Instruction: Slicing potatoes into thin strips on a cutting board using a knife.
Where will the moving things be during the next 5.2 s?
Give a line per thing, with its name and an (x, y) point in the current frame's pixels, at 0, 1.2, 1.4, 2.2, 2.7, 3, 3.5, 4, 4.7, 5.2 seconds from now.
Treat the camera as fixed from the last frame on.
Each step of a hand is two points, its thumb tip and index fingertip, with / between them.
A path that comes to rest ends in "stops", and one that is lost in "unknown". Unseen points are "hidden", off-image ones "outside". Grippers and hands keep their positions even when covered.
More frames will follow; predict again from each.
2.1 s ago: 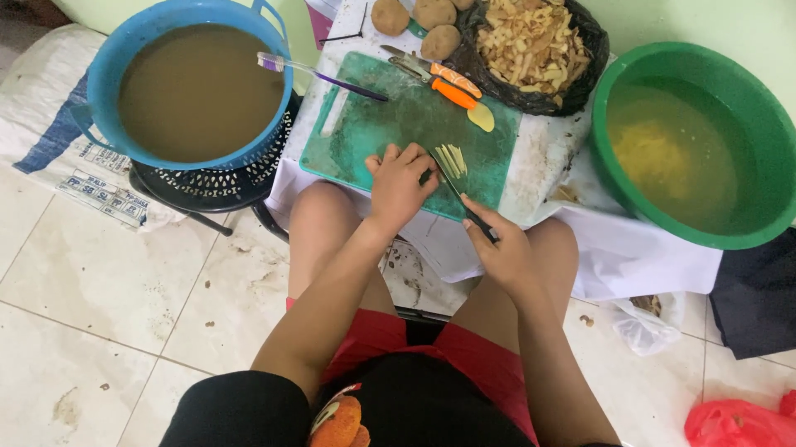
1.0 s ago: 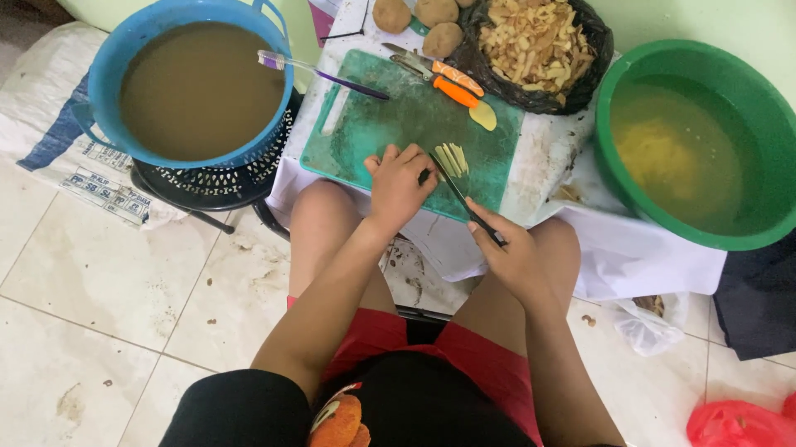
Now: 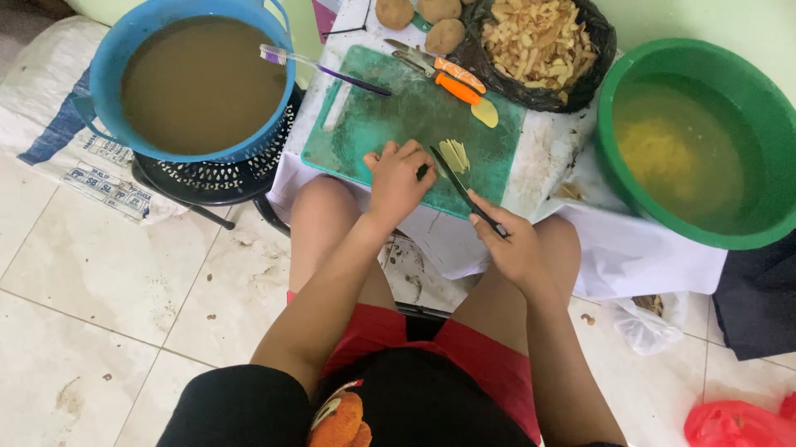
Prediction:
black-handled kitchen knife: (468, 195) (466, 195) (479, 204) (484, 216) (500, 220) (515, 234) (508, 210) (498, 200) (523, 206) (615, 177)
bunch of thin potato strips: (454, 155) (454, 155) (454, 155) (454, 155) (454, 155) (454, 155) (455, 157) (459, 152) (465, 178) (580, 109)
left hand: (431, 167)/(430, 169) (445, 175)/(439, 180) (444, 178)/(438, 180) (452, 191)/(452, 187) (452, 193)/(450, 178) (451, 190)/(445, 154) (448, 170)/(439, 147) (450, 173)/(450, 149) (449, 180)/(439, 161) (440, 165)/(426, 140)
right hand: (474, 216)/(468, 195) (476, 219)/(470, 195) (488, 231)/(485, 206) (490, 239)/(489, 214) (511, 242)/(503, 245) (522, 256)/(518, 246) (522, 218)/(512, 200) (513, 203)/(502, 186) (542, 211)/(524, 200) (649, 182)/(630, 163)

